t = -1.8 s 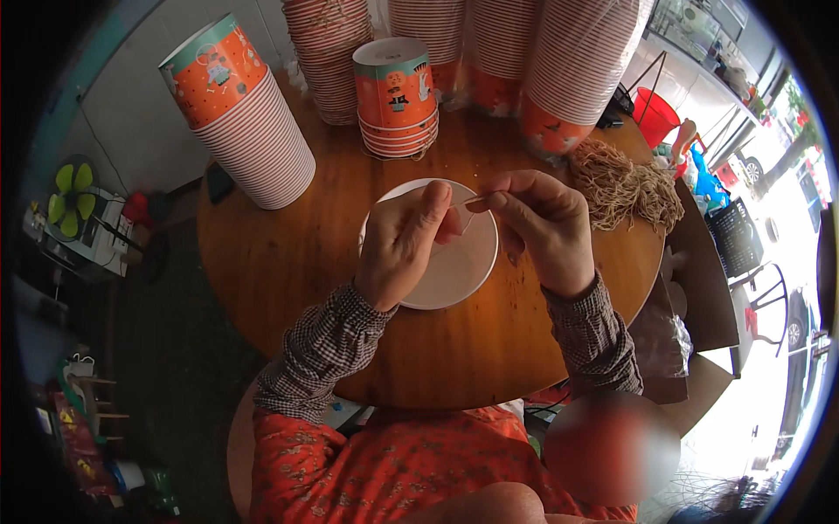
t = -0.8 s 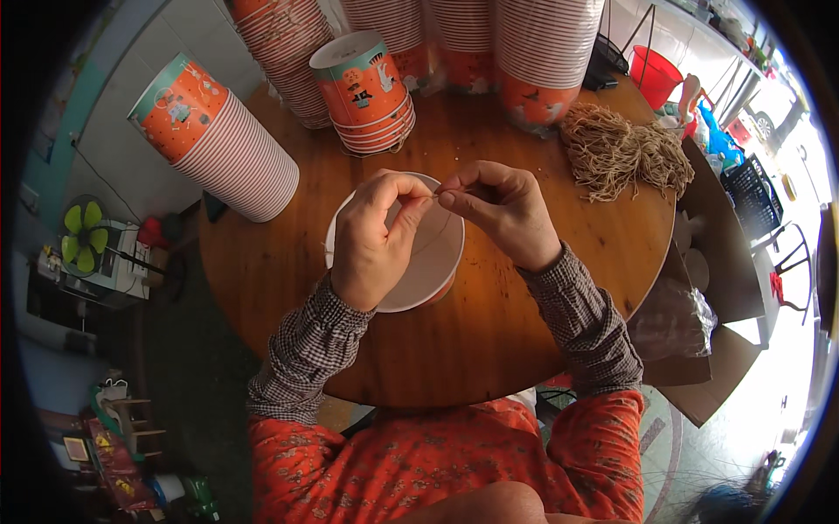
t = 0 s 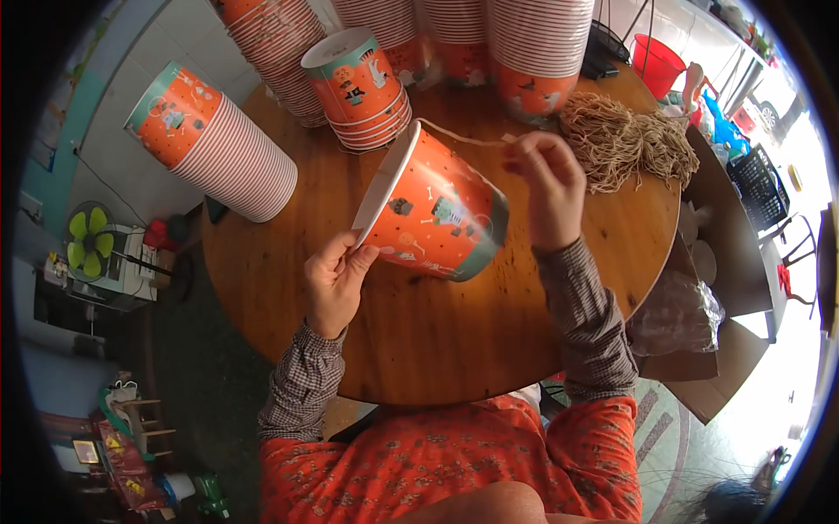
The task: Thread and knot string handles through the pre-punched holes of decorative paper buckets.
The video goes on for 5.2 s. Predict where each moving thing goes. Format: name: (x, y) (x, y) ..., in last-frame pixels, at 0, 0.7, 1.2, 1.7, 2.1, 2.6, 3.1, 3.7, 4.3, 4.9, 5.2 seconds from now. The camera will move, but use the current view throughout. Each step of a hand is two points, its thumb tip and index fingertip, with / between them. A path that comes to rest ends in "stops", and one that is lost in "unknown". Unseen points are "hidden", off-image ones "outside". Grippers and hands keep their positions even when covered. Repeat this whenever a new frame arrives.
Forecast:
orange Halloween paper bucket: (433, 210) (406, 222) (412, 219) (409, 221) (412, 222) (416, 222) (416, 220) (408, 218) (407, 213) (391, 221) (375, 225)
twine string: (465, 139) (459, 182) (467, 185) (465, 182) (465, 182) (469, 179) (468, 178) (465, 178) (465, 182) (455, 197) (439, 205)
left hand: (372, 248)/(373, 237) (368, 226)/(365, 206) (375, 228)/(378, 206) (383, 225)/(385, 210) (381, 223)/(377, 208) (389, 224)/(383, 208) (372, 216)/(366, 203) (403, 262)/(388, 226) (411, 250)/(409, 232) (421, 261)/(424, 235) (420, 249)/(421, 233)
right hand: (522, 147)/(519, 143) (449, 218)/(453, 213) (449, 228)/(453, 222) (454, 219)/(457, 215) (460, 211)/(462, 208) (463, 208)/(465, 206) (466, 206)/(468, 202) (465, 208)/(467, 205) (449, 243)/(453, 240) (442, 248)/(449, 239) (438, 250)/(444, 240)

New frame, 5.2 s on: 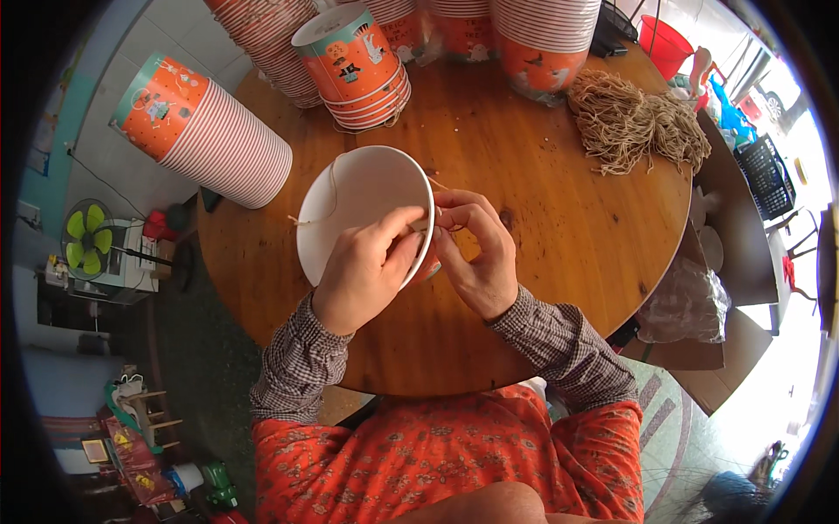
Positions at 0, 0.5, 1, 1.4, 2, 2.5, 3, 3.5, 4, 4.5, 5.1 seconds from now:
orange Halloween paper bucket: (371, 210) (367, 207) (383, 199) (395, 198) (407, 240) stops
twine string: (439, 187) (438, 196) (447, 206) (440, 221) (463, 214) (469, 223) (473, 235) (474, 242) (485, 251) (485, 246) (494, 241)
left hand: (419, 235)/(421, 218) (416, 226)/(412, 222) (407, 215)/(413, 202) (426, 227)/(432, 212) (451, 236)/(458, 179) (470, 245)/(471, 214) (473, 245)/(474, 242) (465, 245)/(466, 242) (465, 261)/(464, 256) (475, 247)/(479, 245) (485, 242)/(487, 240)
right hand: (439, 236)/(445, 225) (444, 228)/(448, 216) (462, 215)/(459, 196) (453, 236)/(449, 219) (468, 219)/(469, 208) (468, 227)/(471, 221) (470, 232)/(484, 238) (476, 239)/(473, 210) (490, 215)/(497, 214) (508, 240)/(492, 223) (522, 243)/(515, 232)

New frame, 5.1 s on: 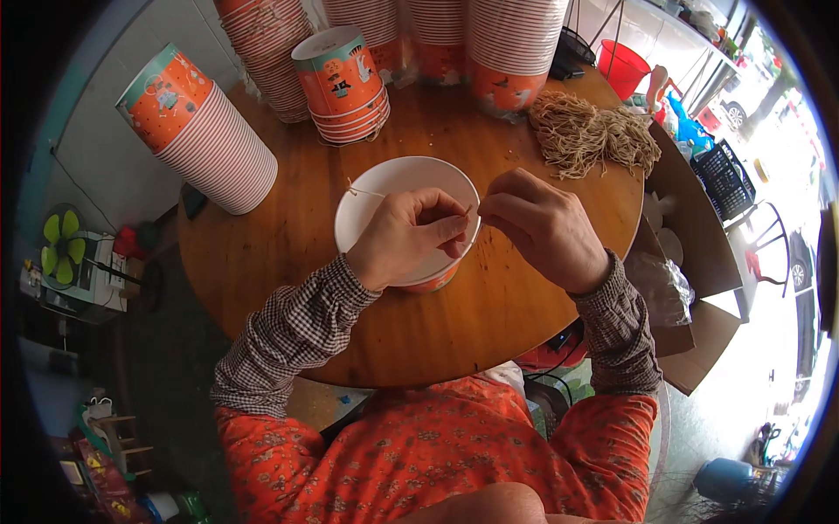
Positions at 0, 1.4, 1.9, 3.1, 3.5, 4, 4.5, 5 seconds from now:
left hand: (466, 222)/(467, 222) (471, 233)/(478, 233) (472, 242)/(472, 234) (472, 238)/(477, 238) (467, 228)/(475, 228) (463, 232)/(473, 228) (457, 224)/(467, 224) (460, 224)/(470, 231)
right hand: (497, 220)/(491, 210) (485, 238)/(479, 221) (502, 225)/(505, 216) (483, 230)/(482, 222) (485, 227)/(485, 218) (474, 237)/(473, 236) (483, 226)/(477, 228) (481, 231)/(484, 222)

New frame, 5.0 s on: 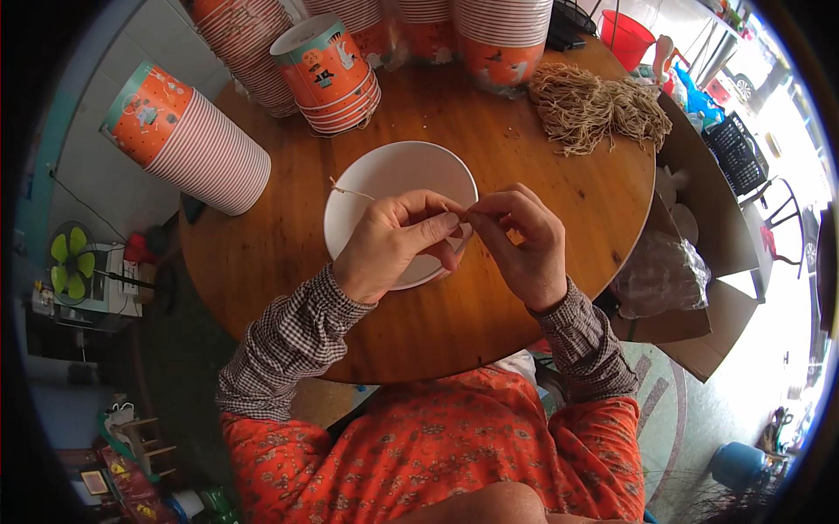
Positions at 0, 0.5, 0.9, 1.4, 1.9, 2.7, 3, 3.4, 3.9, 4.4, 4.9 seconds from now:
twine string: (463, 217) (464, 220) (468, 222) (466, 218) (462, 217) (459, 214) (463, 213) (469, 213) (470, 215) (482, 221) (467, 240)
left hand: (450, 215)/(462, 221) (454, 212)/(449, 206) (455, 226)/(457, 220) (452, 224)/(458, 217) (448, 216)/(453, 215) (443, 204)/(460, 208) (450, 209)/(464, 214) (454, 213)/(463, 218) (452, 229)/(457, 233) (468, 256)/(468, 212) (470, 240)/(469, 225)
right hand: (474, 221)/(477, 211) (477, 232)/(479, 223) (479, 229)/(482, 220) (473, 228)/(478, 217) (471, 225)/(473, 215) (466, 220)/(468, 204) (476, 212)/(476, 205) (489, 204)/(486, 197) (492, 193)/(489, 191) (491, 193)/(490, 189) (464, 216)/(467, 212)

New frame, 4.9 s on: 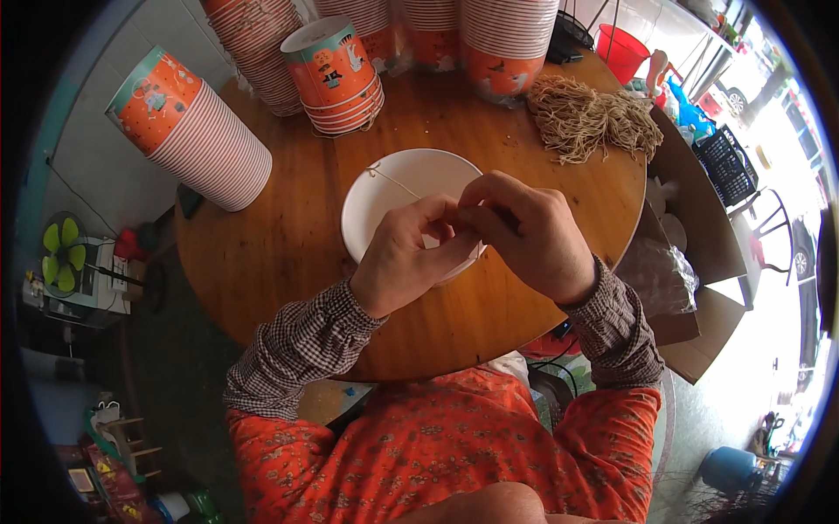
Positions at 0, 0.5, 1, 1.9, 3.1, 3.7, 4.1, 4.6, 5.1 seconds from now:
orange Halloween paper bucket: (410, 207) (410, 207) (410, 207) (369, 156) (323, 48) (322, 65) stops
twine string: (475, 236) (459, 237) (482, 224) (409, 168) hidden hidden hidden hidden hidden
orange Halloween paper bucket: (155, 101) (155, 101) (155, 101) (155, 101) (155, 101) (155, 101) (154, 103) (150, 78) (223, 5)
left hand: (476, 236)/(475, 222) (464, 247)/(457, 238) (446, 285)/(442, 280) (367, 228)/(359, 221) (383, 230)/(383, 214) (379, 227)/(375, 213) (370, 212)/(367, 203) (362, 206)/(358, 197) (348, 199)/(328, 172)
right hand: (474, 212)/(476, 209) (465, 226)/(459, 210) (495, 150)/(494, 137) (481, 181)/(471, 175) (312, 15)/(313, 12) (304, 35)/(308, 35) (127, 83)/(132, 73) (138, 26)/(145, 19) unknown

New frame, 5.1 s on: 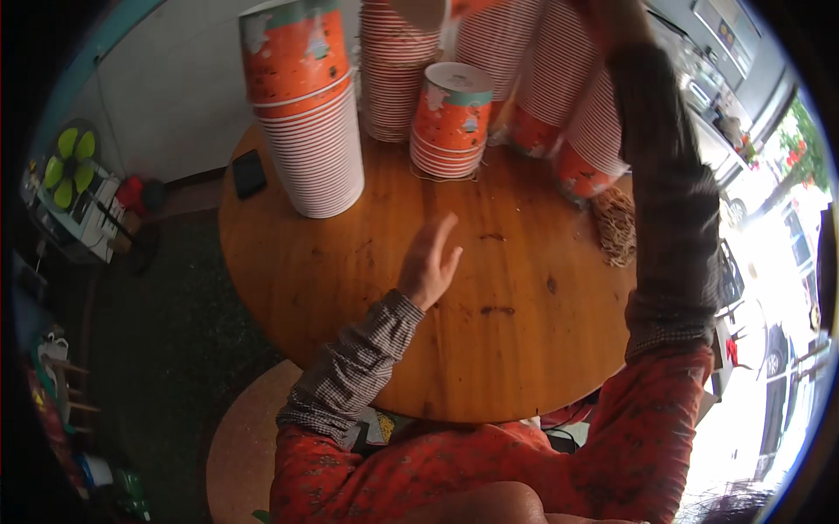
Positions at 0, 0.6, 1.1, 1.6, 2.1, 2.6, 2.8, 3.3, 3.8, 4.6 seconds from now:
orange Halloween paper bucket: (439, 10) (495, 219) (486, 217) (473, 208) stops
twine string: hidden hidden hidden (600, 217) (518, 287) (514, 291) (547, 275) (514, 293) (498, 294) (543, 276)
left hand: (457, 248)/(452, 217) (474, 267)/(484, 251) (459, 258)/(469, 241) (455, 256)/(464, 235) (488, 281)/(513, 304) (496, 293)/(502, 310) (497, 294)/(502, 310) (472, 266)/(483, 298) (490, 285)/(483, 298) (491, 290)/(489, 289)
right hand: outside (584, 237)/(583, 236) (606, 225)/(605, 218) (561, 231)/(556, 232) (528, 265)/(521, 264) (520, 277)/(507, 269) (504, 295)/(495, 285) (513, 287)/(510, 287) (505, 293)/(503, 292) (498, 294)/(496, 295)

